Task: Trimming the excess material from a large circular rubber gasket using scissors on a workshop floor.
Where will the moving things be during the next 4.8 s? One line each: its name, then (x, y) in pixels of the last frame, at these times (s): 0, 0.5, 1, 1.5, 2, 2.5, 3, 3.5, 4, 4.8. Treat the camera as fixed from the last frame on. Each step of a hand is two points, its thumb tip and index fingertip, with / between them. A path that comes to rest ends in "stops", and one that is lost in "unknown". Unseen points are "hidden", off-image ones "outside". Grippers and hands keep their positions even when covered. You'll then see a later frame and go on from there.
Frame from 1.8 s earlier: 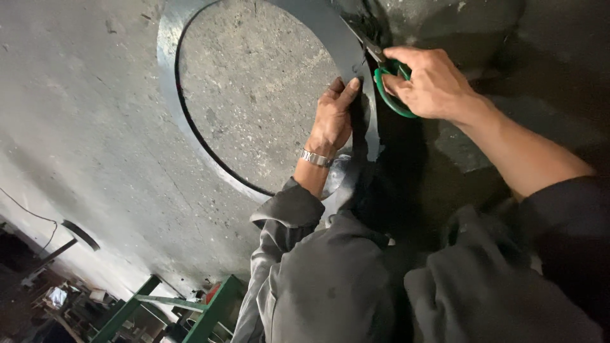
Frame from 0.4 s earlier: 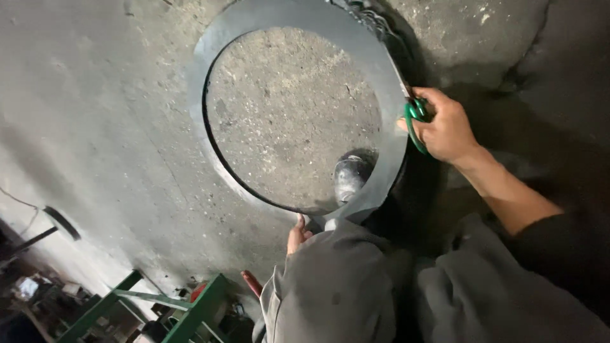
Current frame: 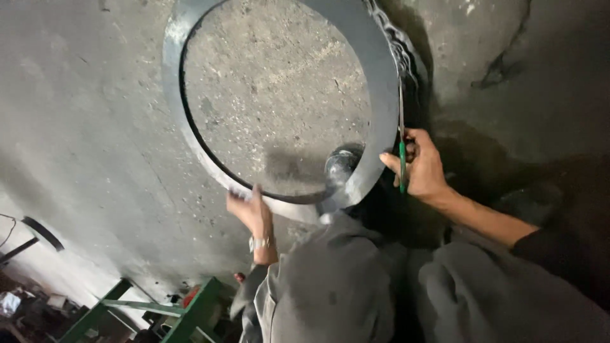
large grey rubber ring gasket: (382, 86) (363, 50) (365, 51) (364, 51) (365, 53) (361, 58) (363, 59) (366, 60) (349, 78) (338, 56)
green-handled scissors: (402, 138) (403, 129) (404, 128) (403, 122) (403, 111) (397, 94) (405, 102) (399, 81) (409, 70) (391, 124)
left hand: (258, 186)/(235, 187) (362, 65)/(372, 64) (358, 63)/(370, 62) (358, 64)/(368, 58) (363, 68)/(369, 61) (364, 72)/(367, 66) (368, 74)/(374, 69) (370, 76)/(376, 69) (356, 123)/(357, 120) (339, 70)/(348, 64)
right hand: (383, 158)/(399, 137) (390, 148)/(406, 123) (398, 149)/(410, 125) (397, 142)/(409, 118) (396, 129)/(409, 104) (392, 111)/(403, 88) (401, 118)/(410, 96) (393, 97)/(402, 75) (400, 86)/(413, 68) (392, 146)/(400, 119)

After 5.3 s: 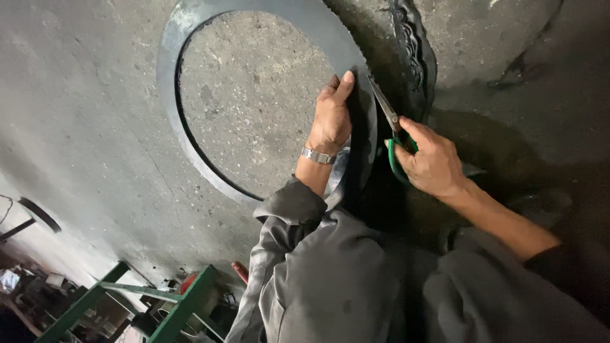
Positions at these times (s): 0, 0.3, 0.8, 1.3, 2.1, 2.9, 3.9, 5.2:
large grey rubber ring gasket: (347, 55) (350, 57) (347, 58) (335, 52) (332, 53) (334, 50) (357, 54) (339, 46)
green-handled scissors: (395, 124) (391, 111) (389, 104) (386, 109) (377, 82) (362, 43) (377, 91) (386, 116)
left hand: (348, 74)/(359, 69) (350, 76)/(361, 70) (337, 63)/(352, 55) (333, 60)/(342, 58) (338, 65)/(346, 57) (347, 77)/(356, 67) (241, 204)/(246, 207) (337, 56)/(351, 54)
right hand: (390, 145)/(402, 119) (390, 131)/(398, 104) (385, 124)/(395, 102) (386, 132)/(393, 104) (384, 107)/(386, 77) (358, 68)/(370, 41) (360, 119)/(376, 101) (388, 137)/(389, 117)

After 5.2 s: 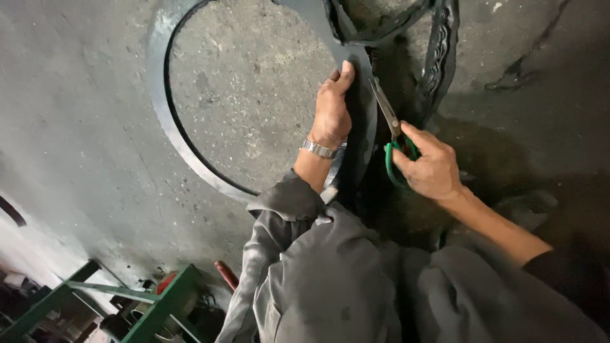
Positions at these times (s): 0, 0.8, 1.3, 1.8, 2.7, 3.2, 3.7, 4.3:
large grey rubber ring gasket: (349, 54) (350, 58) (354, 64) (340, 66) stops
green-handled scissors: (395, 129) (389, 111) (383, 70) (457, 136) (537, 126) hidden hidden (452, 127)
wrinkled black rubber scrap strip: (440, 52) (440, 52) (440, 52) (440, 52) (474, 95) (171, 144) outside hidden
left hand: (346, 64)/(360, 64) (351, 70)/(363, 67) (359, 83)/(367, 82) (415, 13)/outside (454, 125)/(449, 99) (151, 160)/(149, 156) outside (161, 263)/(152, 262)
right hand: (395, 150)/(398, 131) (384, 131)/(394, 106) (385, 86)/(391, 63) (446, 157)/(461, 136) (521, 131)/(536, 119) (385, 151)/(389, 138) unknown

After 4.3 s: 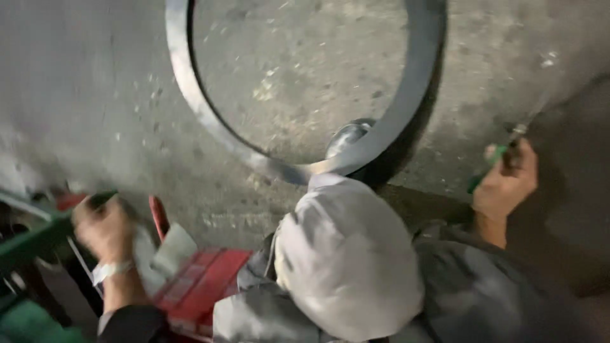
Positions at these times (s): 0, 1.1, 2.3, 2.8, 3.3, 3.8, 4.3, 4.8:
large grey rubber ring gasket: (424, 52) (457, 21) (456, 19) (457, 18) (454, 27) (453, 5) (449, 0) (447, 5)
green-handled scissors: (510, 143) (502, 124) (495, 101) (500, 89) (511, 62) (505, 83) (502, 79) (511, 51)
left hand: (118, 205)/(104, 201) (465, 19)/(448, 26) (462, 36)/(461, 39) (466, 36)/(467, 39) (464, 46)/(465, 49) outside/(464, 6) (455, 12)/(462, 11) (455, 19)/(461, 17)
right hand: (498, 153)/(508, 143) (491, 142)/(508, 120) (487, 123)/(505, 99) (491, 112)/(506, 90) (506, 83)/(517, 58) (498, 104)/(513, 78) (494, 103)/(511, 77) (506, 75)/(519, 47)

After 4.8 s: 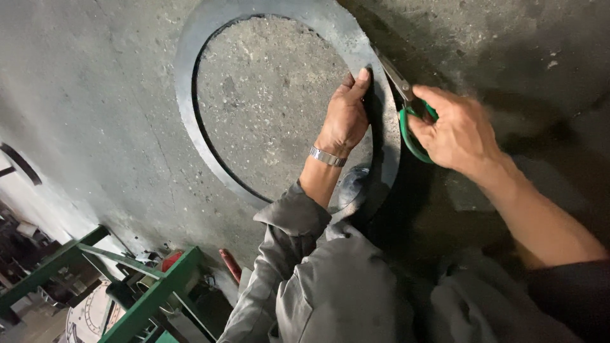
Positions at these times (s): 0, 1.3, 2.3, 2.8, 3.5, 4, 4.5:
large grey rubber ring gasket: (360, 55) (419, 78) (380, 54) (384, 52) (384, 54) (384, 56) (387, 59)
green-handled scissors: (408, 95) (442, 101) (415, 144) (423, 144) (419, 135) (417, 117) (420, 141)
left hand: (362, 71)/(374, 63) (284, 212)/(289, 223) (379, 72)/(390, 71) (378, 68)/(388, 66) (379, 72)/(388, 69) (383, 76)/(390, 72) (383, 76)/(391, 72)
right hand: (410, 118)/(415, 90) (425, 125)/(444, 101) (401, 164)/(420, 140) (416, 165)/(431, 141) (411, 155)/(426, 132) (412, 137)/(426, 115) (415, 160)/(429, 135)

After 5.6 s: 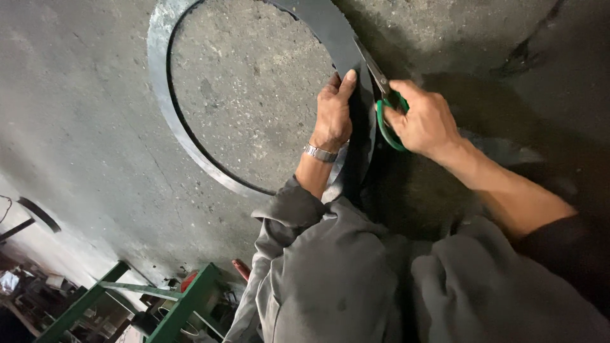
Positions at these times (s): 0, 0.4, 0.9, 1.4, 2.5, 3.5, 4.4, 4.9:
large grey rubber ring gasket: (347, 53) (341, 64) (324, 70) (320, 55) (320, 56) (324, 56) (384, 73) (377, 49)
green-handled scissors: (384, 88) (375, 73) (372, 127) (373, 124) (375, 121) (361, 70) (412, 96) (442, 104)
left hand: (349, 74)/(358, 68) (346, 88)/(353, 81) (323, 104)/(331, 100) (320, 66)/(334, 63) (322, 71)/(335, 67) (332, 74)/(345, 73) (386, 138)/(379, 136) (369, 61)/(380, 56)
right hand: (382, 107)/(391, 83) (376, 91)/(383, 68) (372, 146)/(378, 121) (374, 141)/(380, 117) (373, 144)/(383, 115) (367, 88)/(367, 63) (394, 111)/(411, 93) (423, 122)/(442, 98)

